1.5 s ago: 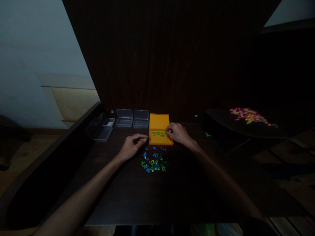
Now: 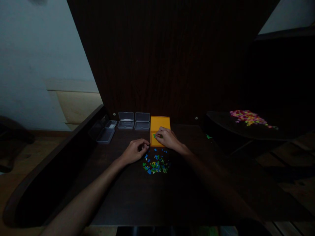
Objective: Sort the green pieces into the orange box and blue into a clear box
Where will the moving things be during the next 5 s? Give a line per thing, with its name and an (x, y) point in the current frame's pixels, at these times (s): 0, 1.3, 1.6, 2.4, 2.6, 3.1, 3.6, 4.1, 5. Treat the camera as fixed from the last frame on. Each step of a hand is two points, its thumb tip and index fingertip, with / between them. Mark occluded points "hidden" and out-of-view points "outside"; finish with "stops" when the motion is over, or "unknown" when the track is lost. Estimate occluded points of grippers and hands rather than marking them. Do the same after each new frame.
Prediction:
small green piece: hidden hidden (146, 162) (148, 159) (160, 141) (168, 138) (167, 138) (166, 138) hidden
small green piece: hidden hidden hidden hidden hidden hidden hidden (144, 163) (147, 149)
left hand: (148, 147)/(150, 146) (141, 169)/(144, 165) (141, 167)/(144, 164) (141, 167)/(143, 164) (142, 167)/(143, 164) (142, 167)/(143, 164) (143, 167)/(143, 164) (142, 167)/(143, 164) (147, 150)/(146, 150)
right hand: (156, 137)/(155, 137) (149, 163)/(146, 164) (149, 164)/(146, 164) (151, 161)/(150, 161) (161, 143)/(159, 144) (170, 139)/(167, 141) (170, 139)/(167, 139) (169, 139)/(167, 141) (158, 143)/(155, 142)

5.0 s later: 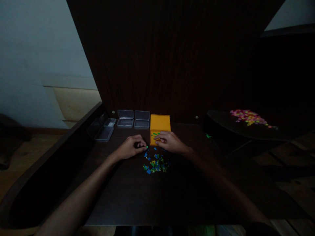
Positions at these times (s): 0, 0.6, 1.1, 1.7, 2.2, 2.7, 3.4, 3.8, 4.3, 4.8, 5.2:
small green piece: (147, 147) (150, 144) (161, 137) (160, 138) hidden hidden hidden hidden hidden hidden hidden
small green piece: hidden hidden hidden hidden hidden (146, 166) (144, 164) (169, 134) stops
left hand: (147, 149)/(146, 149) (150, 146)/(149, 145) (145, 171)/(147, 167) (144, 167)/(145, 165) (142, 169)/(146, 168) (142, 168)/(145, 167) (145, 165)/(145, 164) stops
right hand: (158, 142)/(154, 141) (152, 146)/(150, 145) (163, 137)/(162, 137) (163, 139)/(159, 139) (159, 144)/(155, 144) (148, 173)/(148, 170) (149, 170)/(147, 168) (169, 135)/(169, 135) (171, 137)/(170, 137) stops

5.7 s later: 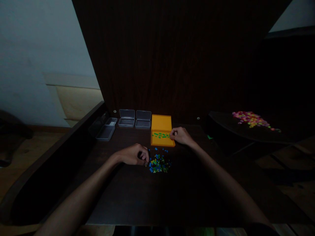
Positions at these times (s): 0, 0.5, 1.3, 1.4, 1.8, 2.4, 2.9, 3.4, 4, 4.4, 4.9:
small green piece: (146, 163) (146, 146) (149, 140) (152, 140) (154, 136) (155, 134) hidden hidden hidden hidden hidden
small green piece: hidden (148, 160) (153, 147) (159, 137) (157, 136) (160, 133) hidden hidden hidden hidden hidden
left hand: (145, 164)/(147, 164) (144, 146)/(145, 147) (148, 140)/(149, 141) (150, 140)/(152, 141) (152, 140)/(154, 141) (152, 135)/(154, 136) (149, 146)/(153, 146) (154, 156)/(158, 156) (157, 159)/(159, 159) (155, 158)/(156, 160) (158, 159)/(159, 159)
right hand: (172, 137)/(171, 137) (150, 160)/(148, 159) (154, 149)/(154, 148) (160, 139)/(159, 140) (158, 138)/(157, 138) (162, 132)/(160, 133) (167, 147)/(164, 148) (164, 155)/(161, 154) (162, 157)/(159, 156) stops

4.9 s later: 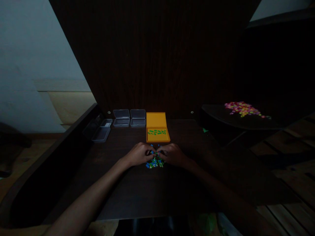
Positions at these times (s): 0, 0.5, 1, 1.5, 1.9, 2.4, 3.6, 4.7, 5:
small green piece: hidden (156, 155) (147, 137) (150, 130) (152, 132) (152, 135) (152, 132) hidden hidden
left hand: (154, 155)/(156, 155) (155, 155)/(156, 155) (147, 137)/(146, 139) (148, 129)/(148, 128) (149, 132)/(151, 132) (149, 137)/(152, 137) (147, 131)/(151, 133) (162, 140)/(163, 137) (166, 137)/(166, 137)
right hand: (159, 154)/(156, 153) (159, 154)/(157, 154) (157, 154)/(155, 153) (155, 152)/(154, 152) (154, 153)/(152, 153) (154, 151)/(153, 153) (156, 147)/(155, 149) (164, 137)/(164, 137) (166, 137)/(165, 137)

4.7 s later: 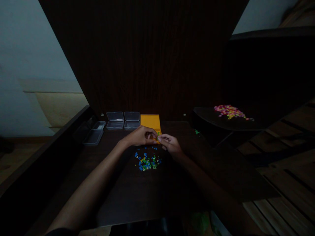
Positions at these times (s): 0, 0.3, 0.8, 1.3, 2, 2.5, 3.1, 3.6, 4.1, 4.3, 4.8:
small green piece: (157, 138) (159, 138) (154, 134) (150, 134) (152, 135) (152, 135) hidden hidden hidden hidden hidden
left hand: (155, 142)/(157, 139) (159, 139)/(160, 139) (154, 135)/(153, 134) (146, 134)/(150, 134) (150, 137)/(152, 139) (149, 137)/(153, 137) (149, 138)/(152, 138) (150, 138)/(152, 140) (151, 138)/(152, 140) (150, 138)/(152, 140) (147, 136)/(151, 135)
right hand: (158, 139)/(158, 139) (159, 139)/(159, 139) (162, 137)/(163, 134) (159, 137)/(157, 134) (163, 139)/(160, 141) (165, 140)/(161, 142) (165, 143)/(163, 146) stops

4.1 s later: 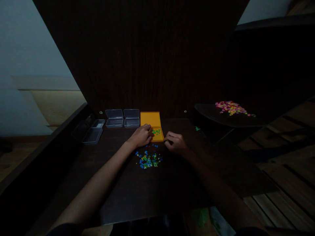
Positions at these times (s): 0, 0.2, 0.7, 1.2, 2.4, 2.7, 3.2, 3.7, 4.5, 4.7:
small green piece: hidden hidden hidden hidden hidden hidden (153, 153) (151, 142) (147, 132) (147, 133)
small green piece: hidden hidden hidden hidden hidden hidden hidden (157, 155) (154, 132) (151, 133)
right hand: (166, 140)/(164, 143) (166, 140)/(164, 143) (166, 141)/(164, 144) (164, 147)/(160, 148) (160, 156)/(158, 157) (160, 157)/(158, 157) (161, 158)/(155, 159) (160, 158)/(158, 159) (155, 134)/(153, 135) (153, 133)/(151, 134)

